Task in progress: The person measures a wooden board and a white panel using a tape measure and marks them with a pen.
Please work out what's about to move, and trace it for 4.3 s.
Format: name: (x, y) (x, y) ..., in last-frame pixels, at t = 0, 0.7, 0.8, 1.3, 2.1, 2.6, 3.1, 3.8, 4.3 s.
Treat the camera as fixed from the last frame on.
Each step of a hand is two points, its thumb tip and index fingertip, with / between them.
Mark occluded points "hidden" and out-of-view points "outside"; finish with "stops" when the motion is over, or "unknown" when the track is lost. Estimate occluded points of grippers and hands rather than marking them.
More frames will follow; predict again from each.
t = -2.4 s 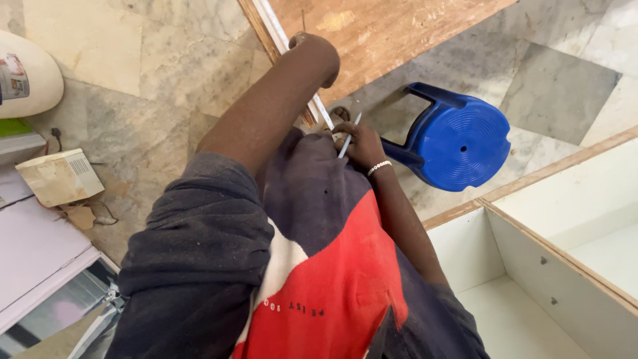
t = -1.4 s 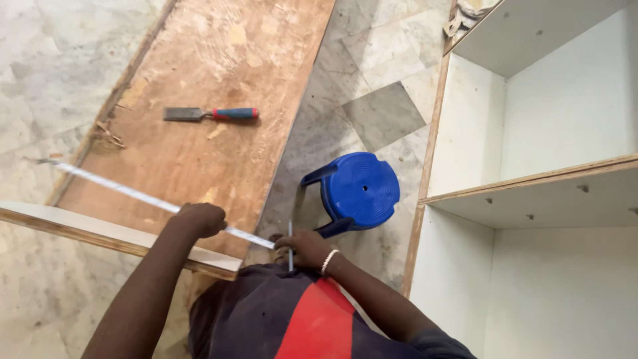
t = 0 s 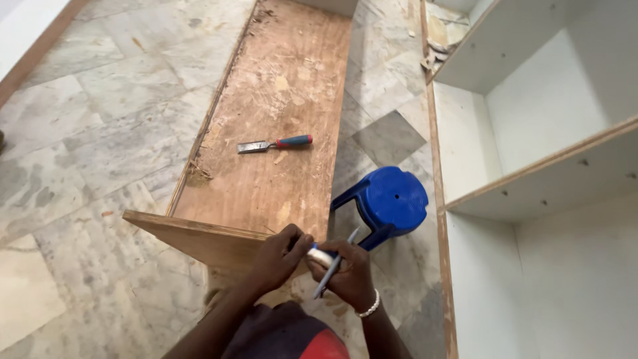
blue and white tape measure: (319, 256) (192, 221) (190, 219) (207, 206) (205, 213) (192, 224) (186, 240) stops
gray-blue pen: (336, 263) (229, 219) (219, 218) (259, 211) (223, 207) (230, 228) (224, 242) (222, 243) (229, 234)
left hand: (311, 243)/(303, 248) (190, 241)/(205, 213) (189, 241)/(204, 213) (210, 216)/(210, 214) (199, 217)/(207, 220) (192, 223)/(190, 224) (182, 238)/(174, 244) (182, 241)/(164, 247) (180, 244)/(174, 249)
right hand: (309, 264)/(318, 246) (204, 217)/(215, 209) (198, 216)/(213, 210) (241, 212)/(256, 209) (219, 206)/(224, 205) (230, 218)/(234, 218) (224, 244)/(224, 238) (224, 246)/(223, 242) (214, 240)/(226, 236)

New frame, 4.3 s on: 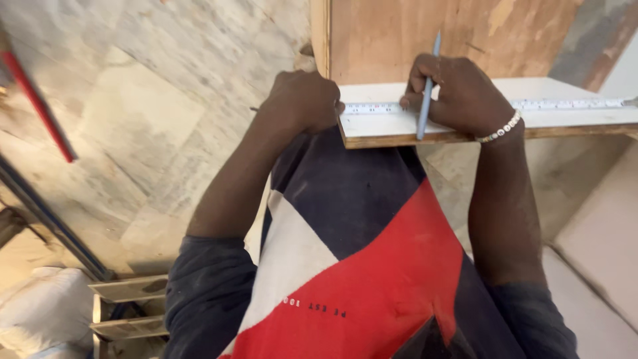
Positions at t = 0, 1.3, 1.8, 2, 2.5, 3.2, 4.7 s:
blue and white tape measure: (344, 109) (347, 106) (350, 107) (350, 108) (333, 94) (291, 79) (280, 142)
gray-blue pen: (429, 87) (444, 76) (423, 95) (411, 97) (418, 75) (457, 61) (447, 21)
left hand: (338, 108)/(324, 111) (339, 106)/(328, 111) (341, 109)/(328, 115) (343, 110)/(330, 116) (318, 100)/(317, 95) (288, 79)/(288, 93) (275, 120)/(290, 123)
right hand: (402, 101)/(422, 91) (397, 83)/(415, 77) (388, 97)/(385, 98) (375, 105)/(379, 105) (388, 62)/(385, 53) (425, 41)/(422, 20) (413, 12)/outside

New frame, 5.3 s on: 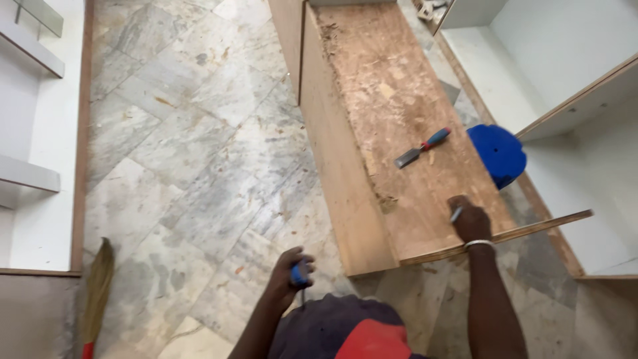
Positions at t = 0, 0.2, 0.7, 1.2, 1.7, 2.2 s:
blue and white tape measure: (298, 273) (316, 266) (347, 269) (403, 263) (385, 258) (368, 245)
gray-blue pen: (457, 213) (463, 213) (374, 256) (431, 246) (471, 217) (462, 214)
left hand: (297, 255)/(300, 249) (314, 255)/(321, 250) (358, 279)/(343, 244) (414, 274)/(398, 238) (379, 259)/(372, 260) (361, 246)/(358, 247)
right hand: (448, 210)/(449, 205) (453, 201)/(451, 210) (354, 268)/(366, 258) (411, 262)/(425, 244) (446, 217)/(462, 213) (437, 212)/(448, 210)

